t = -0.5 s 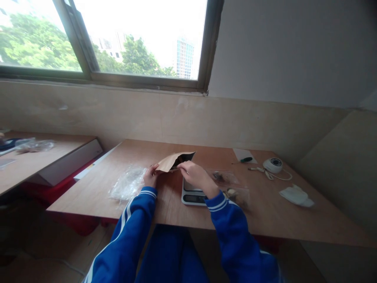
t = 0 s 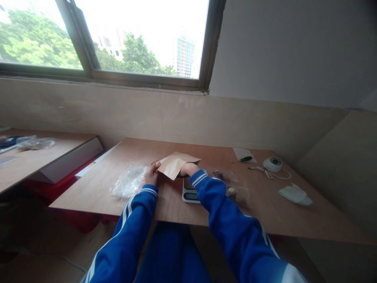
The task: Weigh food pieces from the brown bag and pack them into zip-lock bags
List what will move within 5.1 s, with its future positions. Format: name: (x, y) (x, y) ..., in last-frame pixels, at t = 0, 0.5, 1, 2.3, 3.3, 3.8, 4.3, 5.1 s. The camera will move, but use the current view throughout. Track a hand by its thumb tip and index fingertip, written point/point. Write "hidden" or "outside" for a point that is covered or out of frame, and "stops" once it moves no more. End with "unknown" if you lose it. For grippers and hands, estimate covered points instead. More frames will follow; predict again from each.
brown paper pouch with red label: (173, 164) (172, 163) (172, 163) (172, 162) (170, 162) (172, 164) (171, 164) (167, 153)

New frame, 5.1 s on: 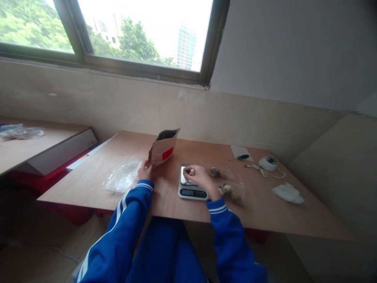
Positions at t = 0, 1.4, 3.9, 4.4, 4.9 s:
brown paper pouch with red label: (164, 149) (161, 146) (167, 156) stops
right hand: (185, 175)/(183, 172) (185, 157)/(181, 156) (183, 162)/(176, 163) (175, 169)/(169, 165) (182, 165)/(172, 164)

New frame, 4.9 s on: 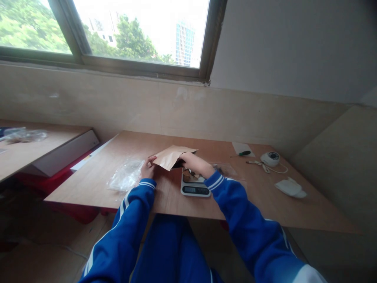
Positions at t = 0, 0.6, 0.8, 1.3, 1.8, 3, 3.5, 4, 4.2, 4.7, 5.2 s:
brown paper pouch with red label: (170, 156) (169, 150) (162, 145) (164, 145) stops
clear zip-lock bag with red seal: (126, 174) (126, 174) (126, 174) (126, 174) (126, 174) (131, 175) (135, 177) (191, 171) (202, 178) (172, 171) (174, 185)
large dark dried food piece: hidden (190, 153) (190, 157) (191, 163) stops
left hand: (154, 165)/(156, 158) (156, 161)/(154, 159) (155, 160)/(152, 160) (156, 160)/(153, 160) (156, 160)/(152, 160) (146, 181)/(144, 178) (153, 182)/(149, 182) (196, 182)/(198, 175) (198, 183)/(201, 174) (174, 169)/(171, 174) (171, 177)/(169, 183)
right hand: (184, 163)/(174, 162) (195, 153)/(191, 148) (192, 160)/(188, 157) (196, 153)/(192, 155) (226, 184)/(218, 184) (242, 194)/(235, 194) (218, 188)/(211, 188) (213, 186)/(207, 180) (209, 186)/(206, 187) (195, 175)/(199, 164) (195, 176)/(195, 172)

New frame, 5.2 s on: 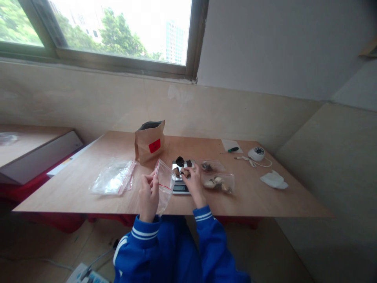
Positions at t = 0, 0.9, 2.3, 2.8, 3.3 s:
handful of tan dried food pieces: (183, 172) (169, 181) hidden hidden (164, 201)
large dark dried food piece: (180, 161) (180, 161) (178, 165) (179, 164) (159, 179)
right hand: (184, 175)/(184, 170) (164, 183)/(165, 175) (175, 169)/(176, 162) (174, 167)/(175, 161) (155, 175)/(152, 170)

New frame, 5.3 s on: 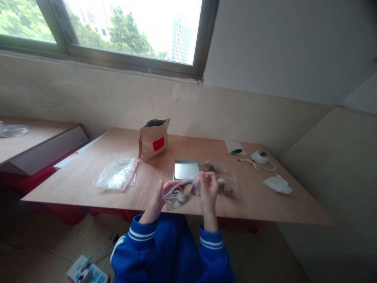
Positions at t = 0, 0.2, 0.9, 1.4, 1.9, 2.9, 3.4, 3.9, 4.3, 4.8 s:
clear zip-lock bag with red seal: (182, 193) (193, 190) (184, 193) (189, 195) (181, 196) (184, 190) (184, 191) (183, 192) (181, 193) (185, 192)
handful of tan dried food pieces: (178, 199) (190, 192) (180, 193) (184, 196) (176, 196) (182, 190) (180, 193) (180, 192) (181, 192) (183, 193)
right hand: (202, 173)/(203, 178) (218, 174)/(215, 181) (209, 180)/(204, 185) (213, 180)/(207, 186) (204, 185)/(200, 184) (208, 183)/(205, 182) (203, 181)/(203, 180) (201, 182)/(199, 182) (202, 183)/(201, 185) (204, 183)/(202, 182)

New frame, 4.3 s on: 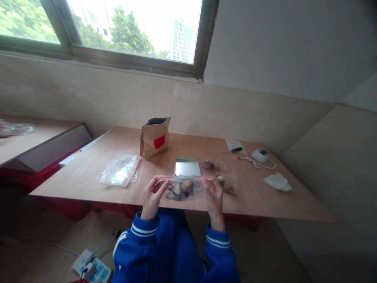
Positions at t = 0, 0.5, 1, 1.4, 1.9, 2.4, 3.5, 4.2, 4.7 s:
handful of tan dried food pieces: (181, 188) (183, 188) (182, 189) (182, 189) (183, 190) (183, 190) (181, 192) (179, 196) (182, 196)
left hand: (169, 181)/(168, 181) (170, 181)/(170, 180) (171, 182)/(171, 180) (172, 184)/(171, 184) (175, 184)/(175, 181) (175, 184)/(175, 185) (178, 186)/(178, 187) (180, 188)/(181, 189) (179, 190)/(178, 189)
right hand: (202, 179)/(201, 181) (204, 179)/(202, 178) (197, 180)/(196, 180) (199, 181)/(198, 184) (196, 182)/(195, 179) (194, 182)/(194, 183) (189, 182)/(188, 185) (185, 190)/(183, 189) (188, 186)/(187, 188)

